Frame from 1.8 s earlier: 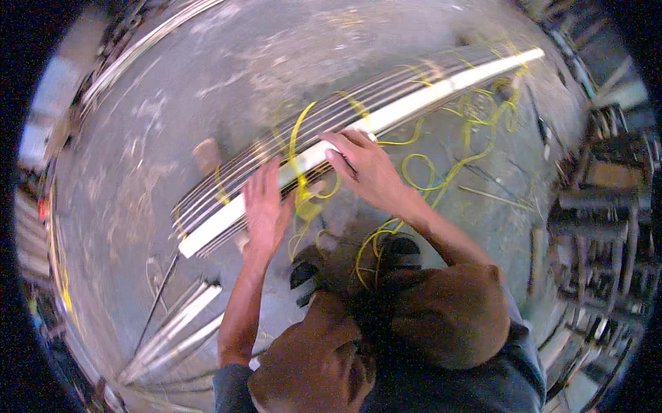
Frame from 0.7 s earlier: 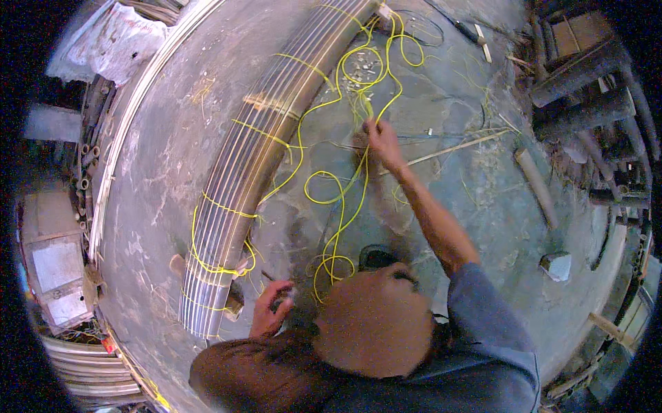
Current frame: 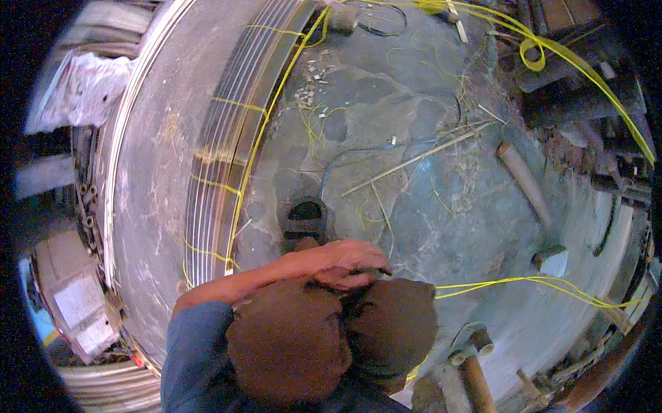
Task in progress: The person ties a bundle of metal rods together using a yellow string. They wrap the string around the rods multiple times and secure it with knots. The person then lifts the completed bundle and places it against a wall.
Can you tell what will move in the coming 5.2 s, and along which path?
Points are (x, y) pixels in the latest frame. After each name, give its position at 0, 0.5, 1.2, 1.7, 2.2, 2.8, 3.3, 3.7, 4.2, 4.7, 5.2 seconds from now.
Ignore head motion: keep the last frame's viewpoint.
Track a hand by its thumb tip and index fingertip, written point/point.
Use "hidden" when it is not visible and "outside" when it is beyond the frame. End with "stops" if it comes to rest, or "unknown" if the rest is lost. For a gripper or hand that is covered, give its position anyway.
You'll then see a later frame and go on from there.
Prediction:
bundle of long bamboo slats: (219, 160) (244, 109) (257, 77) (246, 81) (250, 77) (207, 92) (217, 150) (225, 134) (222, 111) (202, 84) (217, 84)
long yellow string: (579, 67) (471, 150) (418, 80) (371, 54) (444, 114) (287, 33) stops
small wooden toggle block: (335, 9) (335, 9) (335, 9) (310, 4) outside outside outside outside outside outside outside
left hand: (361, 280)/(382, 267) (242, 122)/(232, 84) (256, 131)/(247, 90) (247, 139)/(238, 96) (249, 136)/(239, 99) (246, 113)/(231, 95) (254, 189)/(257, 182) (230, 202)/(232, 184) (216, 211)/(219, 191) (232, 78)/(181, 65) (246, 82)/(210, 73)
right hand: (629, 258)/(634, 256) (464, 271)/(469, 262) (401, 121)/(405, 128) (360, 45)/(363, 55) (489, 145)/(494, 140) (269, 44)/(248, 40) (270, 28)/(254, 28) (255, 41)/(249, 34) (218, 48)/(231, 45) (211, 48)/(220, 47) outside

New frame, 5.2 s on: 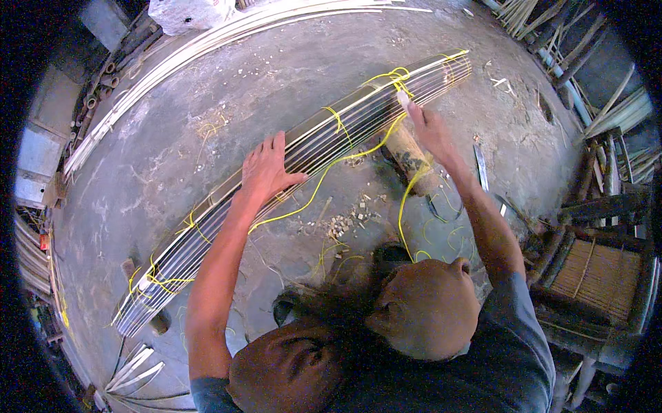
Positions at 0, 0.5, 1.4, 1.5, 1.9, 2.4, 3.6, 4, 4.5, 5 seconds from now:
bundle of long bamboo slats: (279, 168) (277, 172) (250, 185) (273, 178) (254, 185) (258, 183) (227, 212) (232, 203) (234, 203) (228, 223)
long yellow string: (407, 191) (432, 191) (355, 159) (355, 159) (355, 159) (355, 159) (284, 325) (211, 369) (211, 285) (211, 285)
small wooden toggle block: (403, 100) (402, 117) stops
left hand: (302, 176)/(280, 132) (302, 175)/(295, 126) (301, 179)/(292, 129) (324, 173)/(316, 123) (301, 179)/(291, 130) (304, 175)/(296, 127) (324, 174)/(313, 122) (316, 181)/(309, 130) (318, 175)/(311, 143) (149, 287)/(144, 302)
right hand: (409, 110)/(416, 112) (445, 223)/(446, 229) (374, 72)/(380, 67) (396, 61)/(403, 57) (380, 72)/(388, 63) (399, 63)/(402, 57) (359, 311)/(346, 308) (263, 353)/(287, 349) (281, 144)/(283, 130) (278, 162)/(272, 153)

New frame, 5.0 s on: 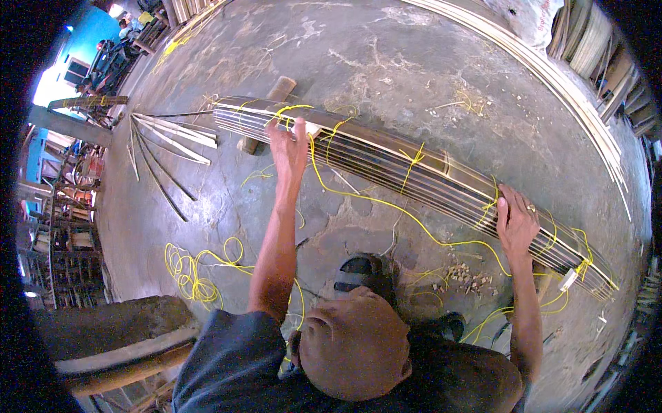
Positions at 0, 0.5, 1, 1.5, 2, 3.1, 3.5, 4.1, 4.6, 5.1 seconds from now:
bundle of long bamboo slats: (424, 176) (425, 174) (424, 176) (432, 177) (487, 202) (481, 204) (485, 203) stops
long yellow string: (414, 219) (414, 219) (331, 197) (433, 227) (433, 227) (521, 342) (507, 320) (507, 320) (518, 323) (505, 248)
small wooden toggle block: (568, 280) (568, 280) (568, 280) (568, 280) (568, 280) (568, 280) (570, 281) (546, 278) stops
small wooden toggle block: (308, 129) (285, 126) (292, 136) stops
left hand: (304, 122)/(278, 122) (281, 138)/(268, 104) (307, 167)/(314, 170) (337, 208)/(321, 198) (459, 220)/(491, 175) (461, 223)/(499, 186) (458, 218)/(496, 186) (458, 214)/(492, 180) (462, 212)/(492, 189) (465, 210)/(488, 188)
right hand: (506, 199)/(506, 187) (507, 198)/(508, 187) (507, 198)/(509, 186) (494, 197)/(499, 185) (514, 216)/(522, 210) (486, 395)/(485, 394) (563, 285)/(581, 282) (555, 317)/(570, 315) (558, 306)/(555, 305) (499, 267)/(499, 269)

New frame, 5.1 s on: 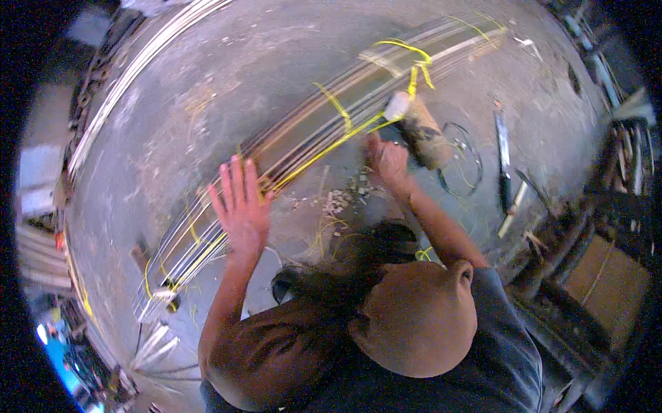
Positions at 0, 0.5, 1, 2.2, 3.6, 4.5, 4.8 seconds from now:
bundle of long bamboo slats: (271, 163) (255, 187) (330, 132) (348, 117) (342, 126) (326, 133) (327, 142)
long yellow string: (367, 129) (362, 139) (389, 169) (379, 174) (377, 76) (370, 118) (375, 140)
left hand: (265, 191)/(248, 163) (302, 193)/(270, 155) (325, 92)/(315, 109) (354, 45)/(357, 61) (373, 79)/(369, 71) (346, 75)/(341, 98) (353, 82)/(345, 97)
right hand: (374, 153)/(377, 153) (370, 133)/(376, 120) (364, 149)/(369, 139) (410, 154)/(412, 149) (390, 81)/(396, 79) (403, 166)/(407, 162) (434, 147)/(434, 137)

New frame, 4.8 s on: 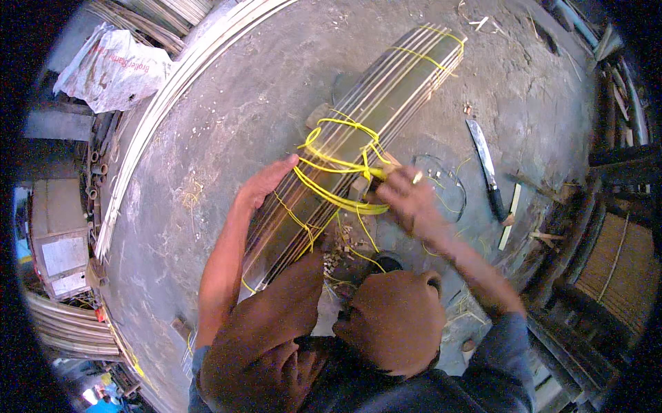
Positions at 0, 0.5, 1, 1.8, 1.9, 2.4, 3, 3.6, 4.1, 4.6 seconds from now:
bundle of long bamboo slats: (295, 217) (306, 210) (306, 222) (311, 215) (305, 219) (306, 220) (303, 222) (303, 215) stops
long yellow string: (341, 196) (373, 71) (367, 79) (383, 89) (398, 109) (369, 86) (322, 124) (308, 136) (382, 190) (458, 159)
short thick bamboo log: (378, 165) (378, 165) (378, 165) (378, 165) (378, 165) (378, 165) (384, 194) (343, 234) stops
left hand: (295, 156)/(301, 166) (307, 162)/(314, 171) (308, 170)/(308, 171) (313, 177)/(311, 173) (313, 179)/(310, 176) (313, 177)/(309, 176) (304, 168)/(305, 175) (302, 163)/(307, 174) (294, 161)/(297, 175) (293, 155)/(296, 172)
right hand: (387, 195)/(382, 188) (422, 11)/(431, 2) (406, 12)/(409, 17) (458, 29)/(456, 26) (462, 30)/(455, 29) (462, 27)/(456, 17) (381, 210)/(394, 176) (339, 242)/(353, 211) (382, 196)/(375, 199) (493, 137)/(495, 135)

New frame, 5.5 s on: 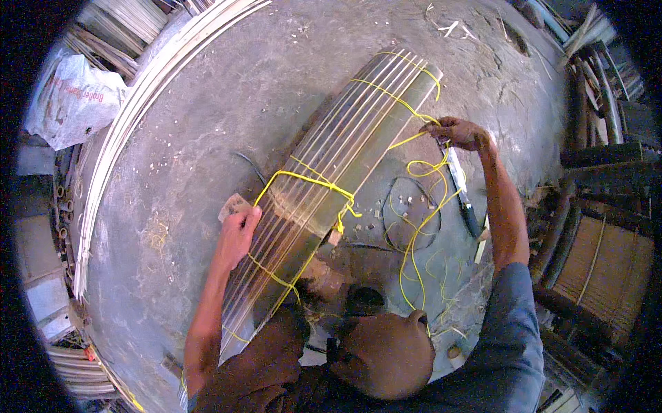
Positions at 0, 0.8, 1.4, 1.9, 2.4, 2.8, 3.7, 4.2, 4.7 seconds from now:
bundle of long bamboo slats: (274, 263) (284, 254) (266, 269) (275, 298) (275, 298) (276, 274) (304, 229) (290, 209) (290, 209)
long yellow string: (429, 155) (315, 104) (409, 152) (376, 174) (347, 202) (361, 251) (282, 247) (282, 145) (354, 74)
left hand: (256, 208)/(253, 218) (261, 215)/(261, 217) (262, 206)/(259, 197) (280, 185)/(266, 194) (309, 266)/(271, 227) (302, 264)/(274, 227) (280, 177)/(287, 185) (275, 104)/(279, 116) (270, 112)/(270, 128)
right hand: (429, 132)/(424, 134) (386, 22)/(378, 16) unknown

